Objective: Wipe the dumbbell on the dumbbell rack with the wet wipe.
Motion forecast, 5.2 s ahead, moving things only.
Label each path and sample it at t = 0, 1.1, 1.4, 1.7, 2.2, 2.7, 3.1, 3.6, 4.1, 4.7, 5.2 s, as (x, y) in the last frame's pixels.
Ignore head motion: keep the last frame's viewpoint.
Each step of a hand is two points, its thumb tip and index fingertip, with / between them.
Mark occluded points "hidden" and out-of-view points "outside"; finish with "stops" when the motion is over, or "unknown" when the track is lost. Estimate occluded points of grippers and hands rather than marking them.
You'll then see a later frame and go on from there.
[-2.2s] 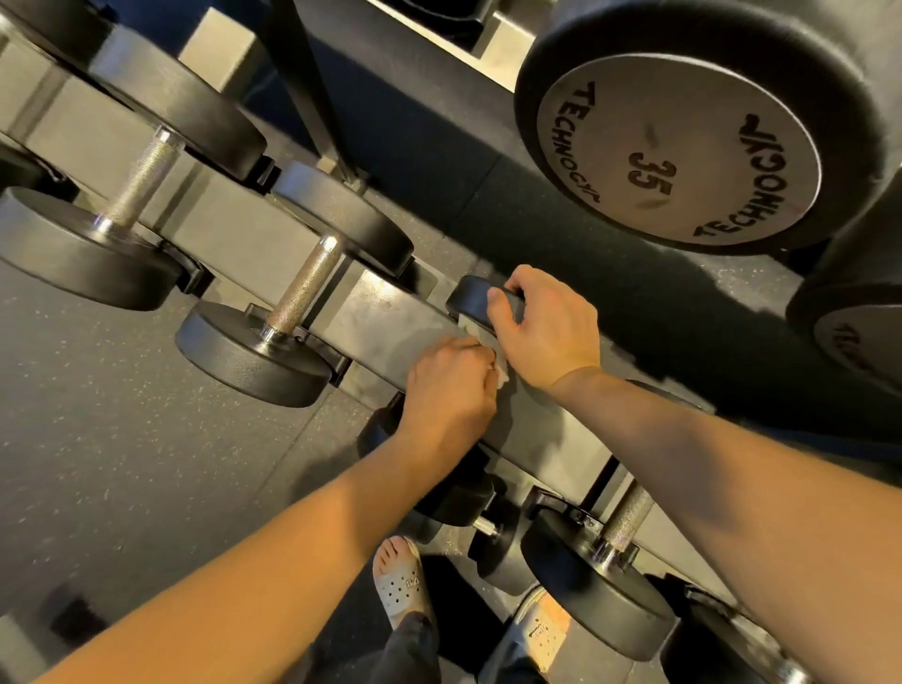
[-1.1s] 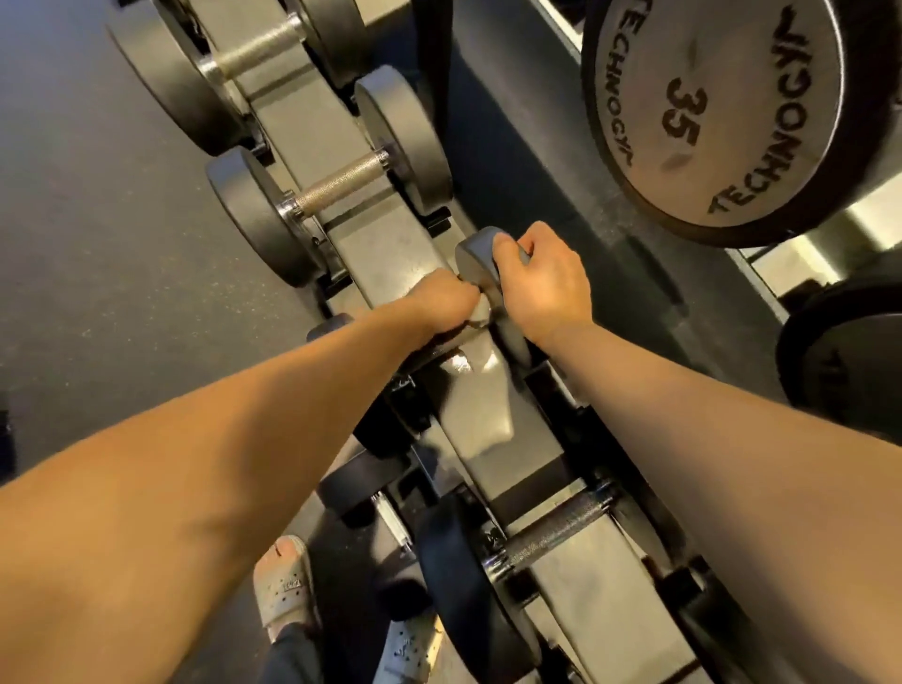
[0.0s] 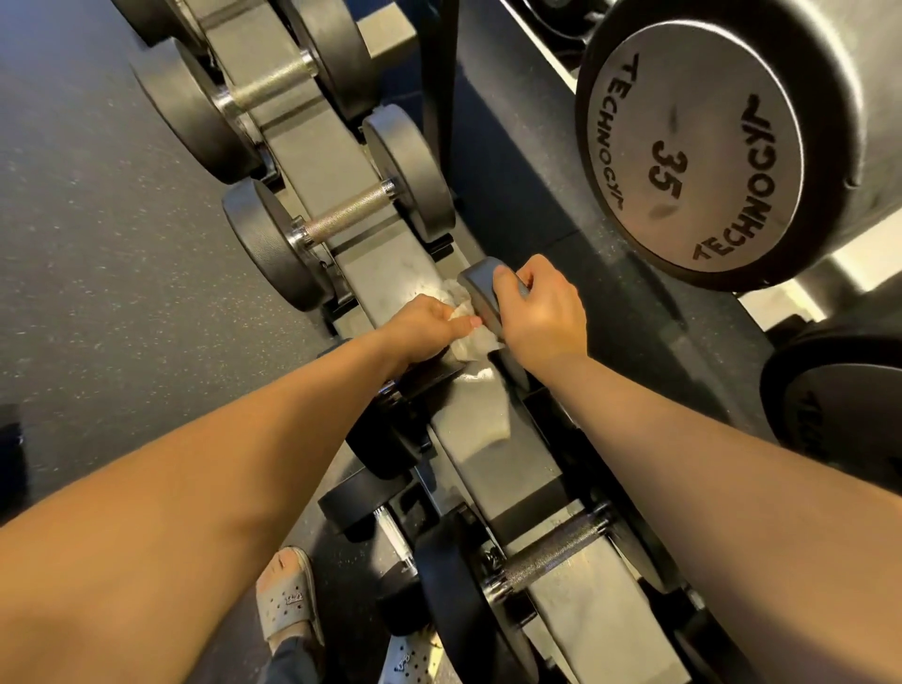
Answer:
white wet wipe: (467, 327) (472, 371) (490, 347) (458, 351) (466, 325) (431, 393) (438, 382) (440, 349) (404, 366) (427, 342) (381, 241)
left hand: (478, 319)/(454, 340) (469, 323)/(478, 339) (485, 347)/(486, 356) (454, 343)/(472, 364) (457, 333)/(458, 327) (413, 389)/(411, 377) (435, 338)/(435, 349) (457, 328)/(472, 320) (395, 382)/(387, 387) (416, 357)/(414, 367) (352, 255)/(360, 262)
right hand: (500, 266)/(510, 292) (499, 269)/(512, 294) (500, 269)/(513, 295) (501, 269)/(513, 294) (499, 267)/(512, 294) (502, 269)/(509, 293) (502, 270)/(511, 295) (504, 271)/(514, 297) (503, 271)/(513, 296) (505, 271)/(515, 299) (420, 212)/(429, 213)

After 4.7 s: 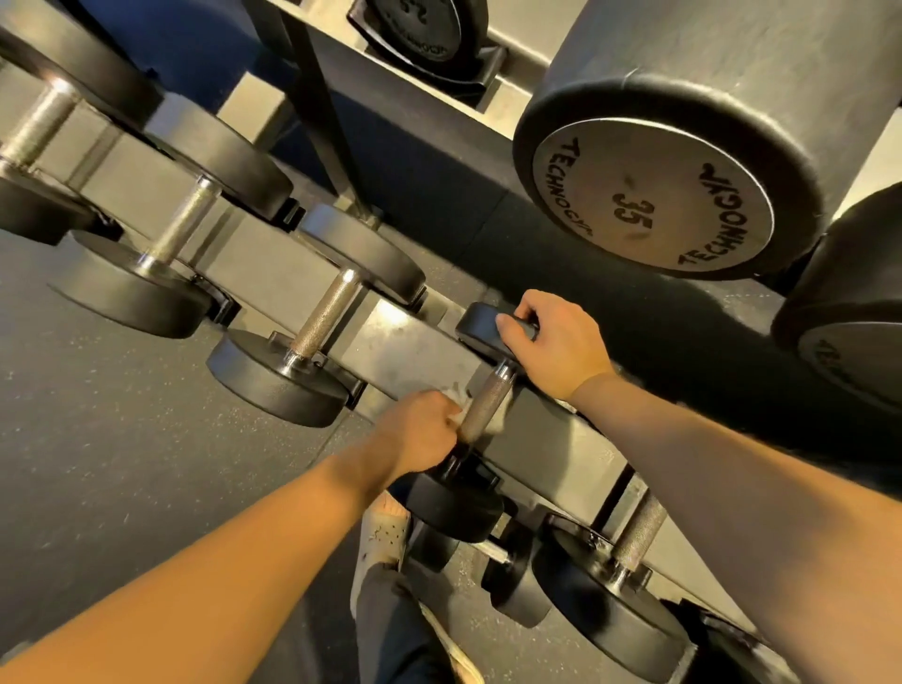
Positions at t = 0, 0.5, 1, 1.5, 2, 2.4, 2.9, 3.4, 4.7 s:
white wet wipe: (455, 399) (381, 346) (302, 354) (301, 357) (304, 361) (288, 360) (269, 331) (320, 365) (301, 340)
left hand: (453, 419)/(455, 426) (358, 365)/(368, 367) (247, 327)/(266, 323) (248, 308)/(270, 332) (232, 319)/(250, 322) stops
right hand: (499, 313)/(518, 331) (410, 312)/(416, 305) (326, 338)/(323, 338) (295, 358)/(301, 367) (302, 361)/(309, 372) (298, 361)/(290, 361) (279, 336)/(282, 340) (312, 369)/(305, 370) (303, 330)/(306, 345)

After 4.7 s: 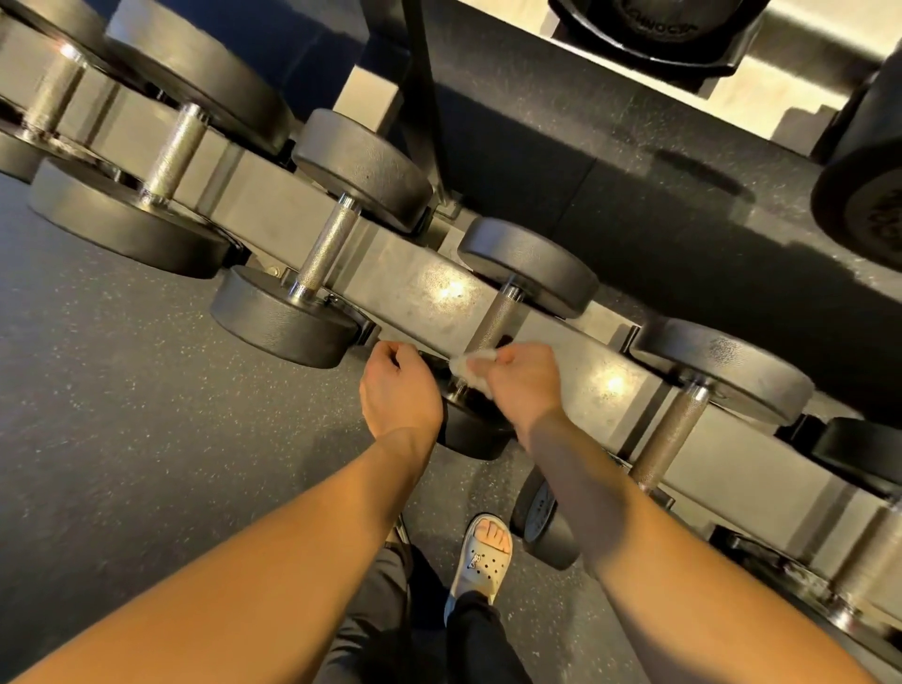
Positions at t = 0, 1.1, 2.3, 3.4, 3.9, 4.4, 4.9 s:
white wet wipe: (472, 369) (469, 349) (464, 312) hidden (513, 306) (492, 322) (473, 331)
left hand: (399, 351)/(420, 353) (458, 323)/(461, 317) (466, 302)/(465, 319) (464, 337)/(465, 342) (522, 310)/(509, 301) (496, 306)/(486, 317) (460, 343)/(463, 350)
right hand: (470, 357)/(482, 375) (472, 336)/(461, 347) (542, 213)/(537, 255) (545, 214)/(537, 254) (541, 216)/(533, 253) (537, 217)/(540, 258) (554, 273)/(570, 234)

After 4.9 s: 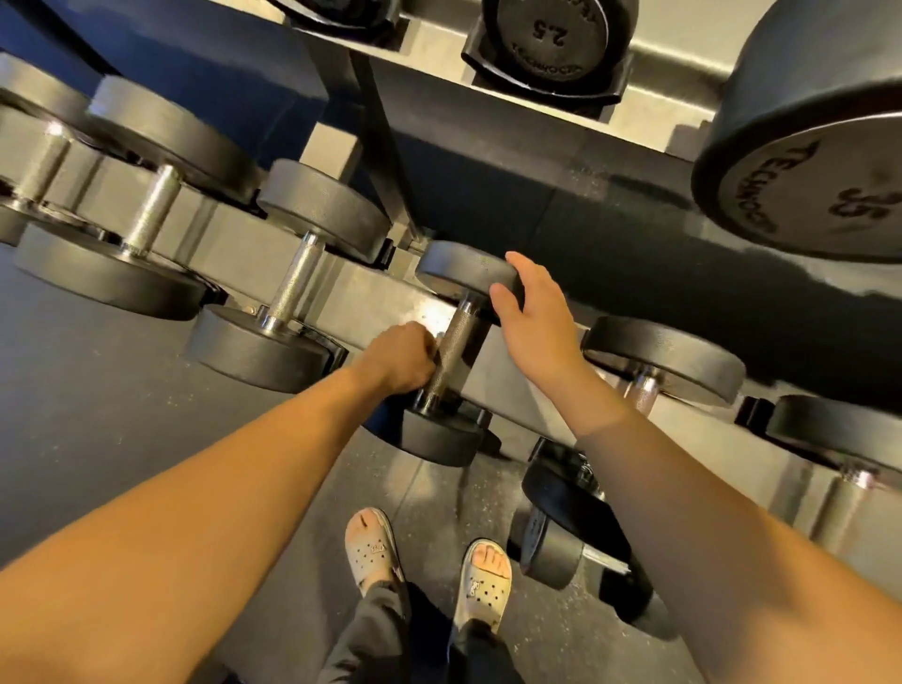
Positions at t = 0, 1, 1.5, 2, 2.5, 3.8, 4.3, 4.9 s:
white wet wipe: (437, 347) (554, 624) (591, 561) (590, 546) hidden hidden (574, 553) (572, 552)
left hand: (425, 359)/(429, 365) (547, 611)/(564, 612) (563, 587)/(572, 512) (556, 581)/(575, 511) stops
right hand: (497, 283)/(510, 248) (556, 630)/(557, 652) (604, 559)/(605, 560) (600, 542)/(598, 535) (579, 532)/(577, 542) (608, 573)/(603, 563) (566, 548)/(565, 550) (574, 553)/(575, 551)

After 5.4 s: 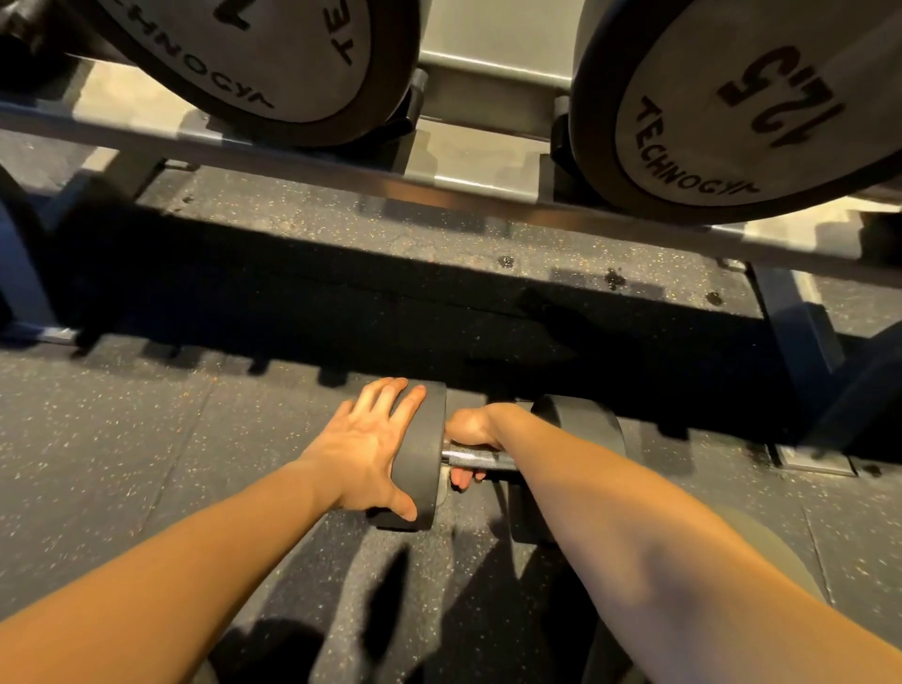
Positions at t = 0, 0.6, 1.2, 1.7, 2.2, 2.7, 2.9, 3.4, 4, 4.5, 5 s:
white wet wipe: (447, 478) (505, 450) (475, 457) (450, 463) (450, 463) (457, 461) (465, 441) outside hidden outside outside
left hand: (422, 510)/(423, 381) (421, 508)/(422, 380) (421, 507)/(423, 379) (421, 507)/(423, 379) (420, 511)/(421, 380) (417, 506)/(420, 382) (385, 489)/(390, 395) outside unknown
right hand: (439, 437)/(449, 471) (527, 451)/(518, 434) (525, 458)/(502, 445) (449, 431)/(447, 439) (461, 460)/(445, 453) (481, 454)/(474, 454) (474, 439)/(482, 452) outside unknown

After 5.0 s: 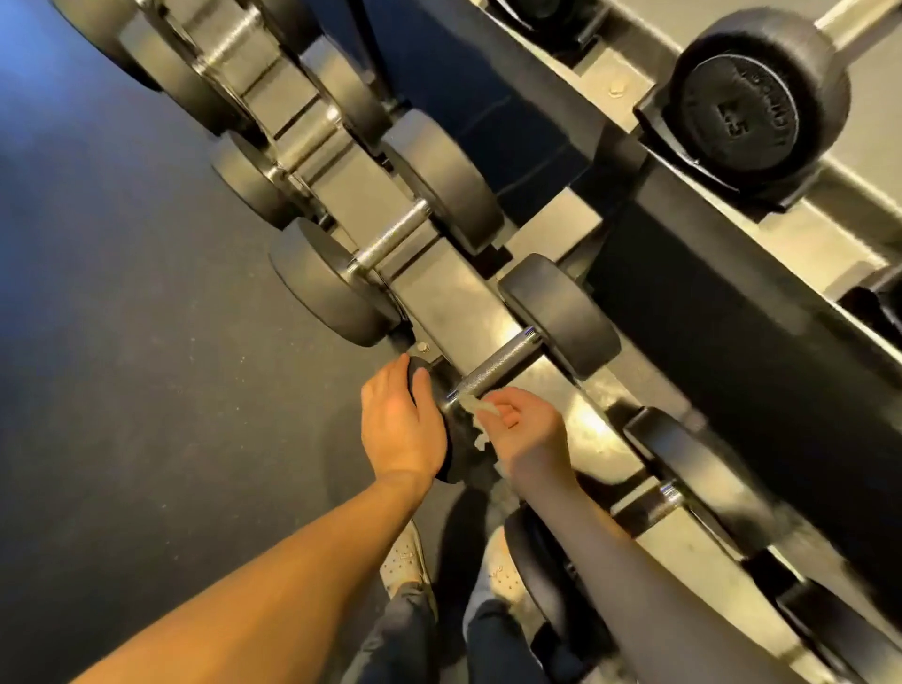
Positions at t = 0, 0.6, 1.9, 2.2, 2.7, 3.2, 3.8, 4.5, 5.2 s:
white wet wipe: (482, 417) (441, 384) (465, 402) (515, 370) (491, 385) (523, 336) (517, 345) (502, 358) (483, 341)
left hand: (417, 372)/(405, 356) (416, 376)/(405, 362) (417, 375)/(410, 363) (424, 375)/(412, 361) (435, 355)/(435, 368) (438, 356)/(439, 376) (440, 357)/(440, 375) (438, 354)/(436, 379) (485, 346)/(494, 337)
right hand: (484, 406)/(478, 403) (447, 378)/(453, 378) (472, 408)/(472, 401) (521, 382)/(522, 379) (498, 380)/(495, 384) (530, 344)/(522, 348) (526, 351)/(528, 350) (510, 361)/(505, 370) (488, 350)/(471, 351)

